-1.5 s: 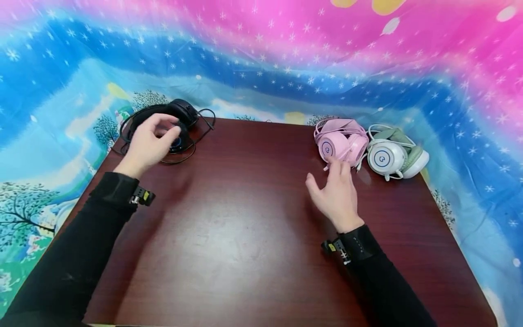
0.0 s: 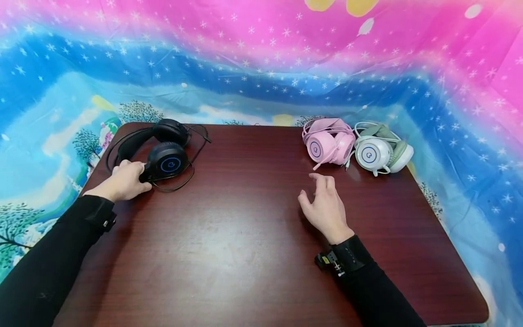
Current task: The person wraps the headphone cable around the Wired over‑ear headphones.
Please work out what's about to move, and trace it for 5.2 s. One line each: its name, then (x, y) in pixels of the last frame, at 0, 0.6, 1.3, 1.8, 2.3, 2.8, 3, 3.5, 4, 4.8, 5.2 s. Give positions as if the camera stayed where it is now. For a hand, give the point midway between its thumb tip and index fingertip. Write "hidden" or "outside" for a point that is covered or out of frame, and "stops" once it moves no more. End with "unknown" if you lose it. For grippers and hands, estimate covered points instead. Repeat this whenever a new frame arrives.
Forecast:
black over-ear headphones with cable: (155, 152) (225, 190) (249, 212) (250, 212) (247, 212) (246, 212) (245, 210) (238, 189) (244, 177) (239, 176) (235, 177)
left hand: (149, 185) (215, 220) (222, 196) (214, 198) (212, 191) (219, 186) (214, 181) (194, 167) (197, 163) (192, 164) (187, 164)
right hand: (308, 183) (313, 184) (323, 187) (319, 188) (318, 189) (317, 189) (318, 189) (303, 191) (257, 212) (278, 198) (299, 179)

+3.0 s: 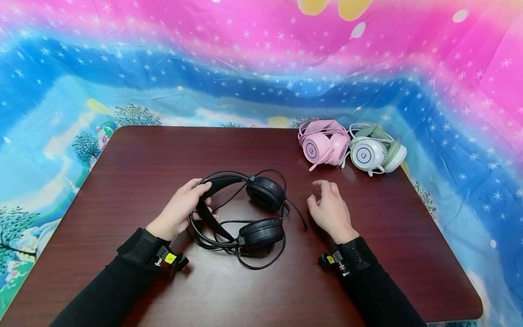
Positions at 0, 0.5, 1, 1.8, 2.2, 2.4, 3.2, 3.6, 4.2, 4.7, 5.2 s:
black over-ear headphones with cable: (242, 211) (235, 189) (241, 177) (236, 177) (232, 178) (232, 178) (237, 173) (241, 174) (240, 172) (228, 172) (231, 188)
left hand: (211, 182) (191, 169) (194, 165) (188, 166) (184, 166) (183, 167) (188, 167) (190, 165) (188, 156) (180, 146) (194, 147)
right hand: (314, 189) (299, 192) (254, 212) (274, 199) (296, 179) (295, 180) (263, 207) (257, 212) (243, 217) (237, 228) (287, 196)

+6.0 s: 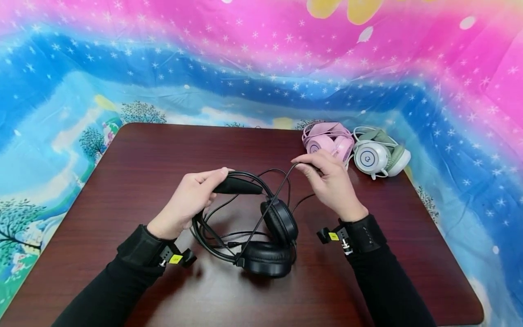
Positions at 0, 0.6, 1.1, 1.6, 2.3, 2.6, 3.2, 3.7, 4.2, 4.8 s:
black over-ear headphones with cable: (249, 223) (258, 211) (255, 180) (242, 158) (224, 154) (220, 160) (213, 159) (234, 189) (242, 206) (250, 220)
left hand: (229, 170) (223, 164) (211, 159) (195, 158) (174, 157) (170, 153) (161, 143) (203, 148) (218, 159) (225, 167)
right hand: (297, 166) (282, 190) (282, 197) (273, 207) (267, 220) (273, 229) (296, 207) (308, 188) (315, 171) (305, 164)

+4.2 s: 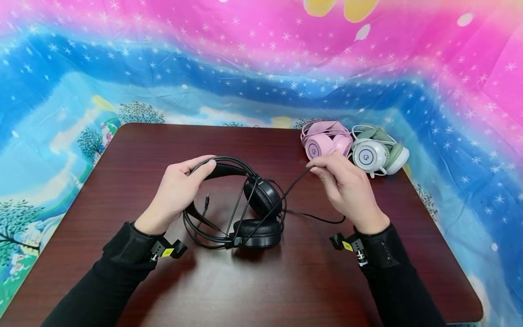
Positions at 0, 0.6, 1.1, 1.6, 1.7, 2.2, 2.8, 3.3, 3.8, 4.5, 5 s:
black over-ear headphones with cable: (239, 205) (247, 219) (255, 219) (253, 176) (251, 170) (245, 162) (217, 154) (215, 159) (241, 192) (250, 239) (254, 231)
left hand: (215, 158) (222, 166) (224, 164) (210, 156) (207, 156) (194, 159) (168, 158) (165, 142) (211, 152) (234, 180) (226, 169)
right hand: (312, 169) (302, 163) (277, 182) (270, 199) (267, 205) (254, 205) (262, 229) (278, 208) (287, 197) (293, 181) (282, 186)

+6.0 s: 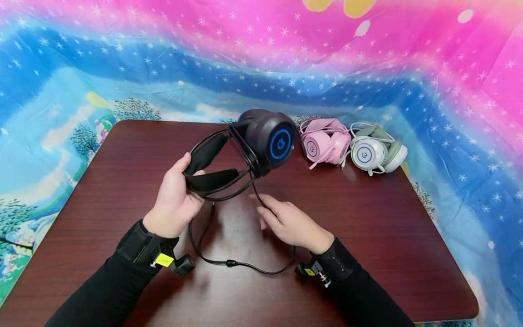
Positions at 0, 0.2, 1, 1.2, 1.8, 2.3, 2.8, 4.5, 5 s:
black over-ear headphones with cable: (245, 151) (233, 150) (228, 167) (227, 169) (231, 189) (248, 234) (251, 233) (259, 181) (253, 168)
left hand: (193, 151) (182, 153) (179, 142) (181, 139) (202, 147) (230, 175) (232, 175) (211, 156) (201, 150)
right hand: (254, 204) (252, 210) (260, 222) (269, 221) (295, 194) (289, 179) (282, 184) (268, 213) (258, 205)

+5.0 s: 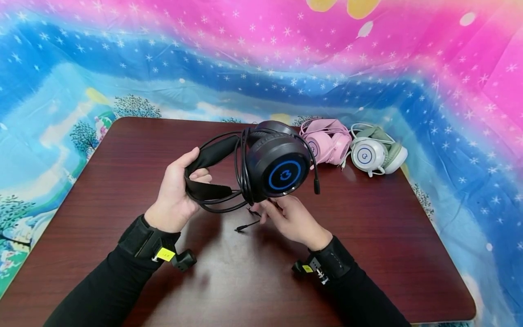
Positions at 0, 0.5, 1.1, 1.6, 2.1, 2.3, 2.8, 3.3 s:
black over-ear headphones with cable: (255, 167) (244, 154) (232, 165) (236, 178) (245, 190) (246, 195) (245, 193) (246, 188)
left hand: (202, 149) (191, 153) (181, 149) (192, 152) (209, 160) (211, 165) (210, 166) (214, 165)
right hand: (259, 205) (254, 211) (254, 229) (263, 217) (269, 194) (269, 191) (260, 202) (262, 199)

